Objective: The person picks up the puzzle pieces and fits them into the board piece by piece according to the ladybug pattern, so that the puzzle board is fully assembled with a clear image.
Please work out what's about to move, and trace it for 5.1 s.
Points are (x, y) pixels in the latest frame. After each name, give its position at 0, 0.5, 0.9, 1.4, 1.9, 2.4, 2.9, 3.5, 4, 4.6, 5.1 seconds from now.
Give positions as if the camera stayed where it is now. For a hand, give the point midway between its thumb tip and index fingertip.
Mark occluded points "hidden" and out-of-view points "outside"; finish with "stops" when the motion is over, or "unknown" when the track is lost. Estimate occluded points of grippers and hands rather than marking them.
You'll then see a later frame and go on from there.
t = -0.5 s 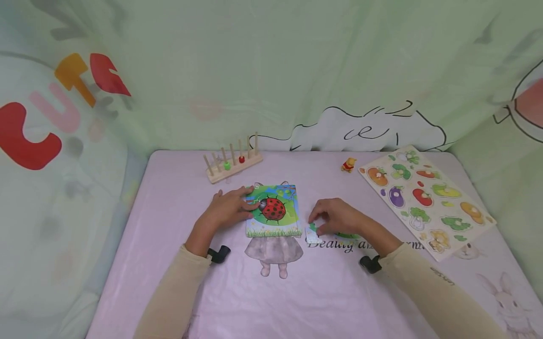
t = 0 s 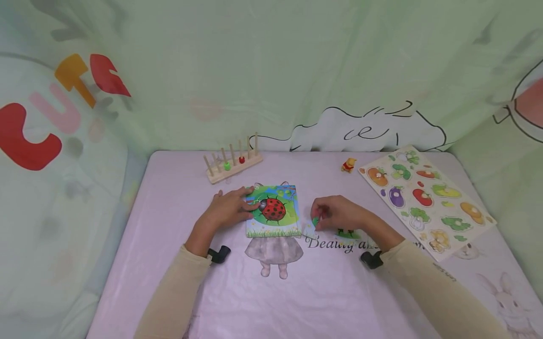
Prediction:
dark green and white puzzle piece: (312, 226) (301, 220) (285, 219) (272, 218) (263, 220) (260, 222) stops
right hand: (327, 223) (313, 214) (298, 212) (288, 211) (278, 212) (277, 216) stops

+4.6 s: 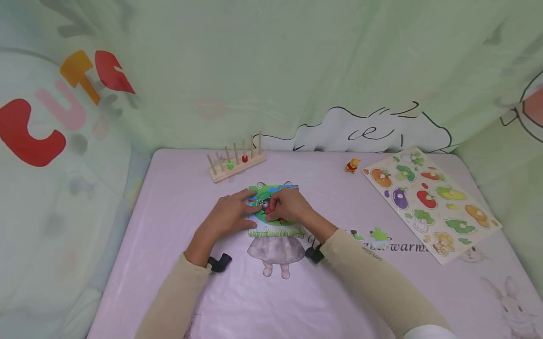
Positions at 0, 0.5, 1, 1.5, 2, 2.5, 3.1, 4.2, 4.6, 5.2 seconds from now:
puzzle piece with ladybug legs: (356, 235) (356, 235) (356, 235) (356, 235) (356, 235) (356, 235) (350, 238) (343, 229) (327, 223) (298, 220)
right hand: (282, 216) (282, 217) (283, 217) (283, 216) (303, 215) (337, 227) (355, 236) (351, 227) (334, 220) (312, 214)

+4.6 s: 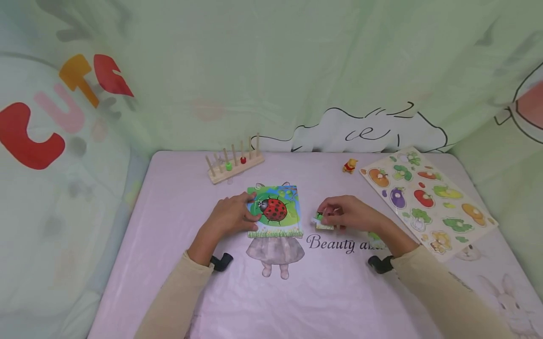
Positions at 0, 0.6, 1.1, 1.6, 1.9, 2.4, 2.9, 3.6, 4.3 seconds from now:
puzzle piece with ladybug legs: (324, 221) (294, 218) (280, 221) (273, 222) stops
left hand: (270, 224) (270, 224) (270, 224) (270, 223) (270, 223) (270, 223) (271, 221) (284, 212) (285, 213)
right hand: (332, 220) (310, 214) (300, 219) (294, 221) (294, 222) (296, 223) (294, 208) stops

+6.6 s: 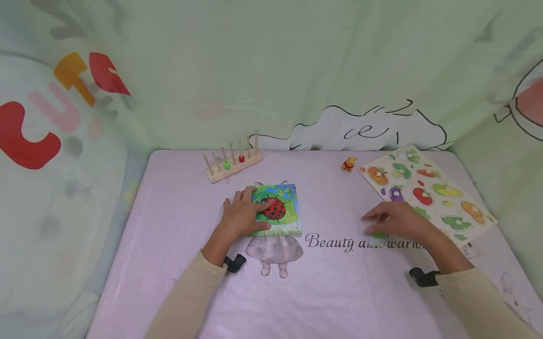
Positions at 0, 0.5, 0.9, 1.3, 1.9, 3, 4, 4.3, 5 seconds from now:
light green and white puzzle piece: (378, 237) (376, 236) (376, 236) (373, 232) (349, 222) (298, 219) (289, 221) stops
right hand: (375, 225) (386, 232) (385, 232) (383, 230) (359, 215) (312, 213) (303, 215) (304, 217) (304, 211)

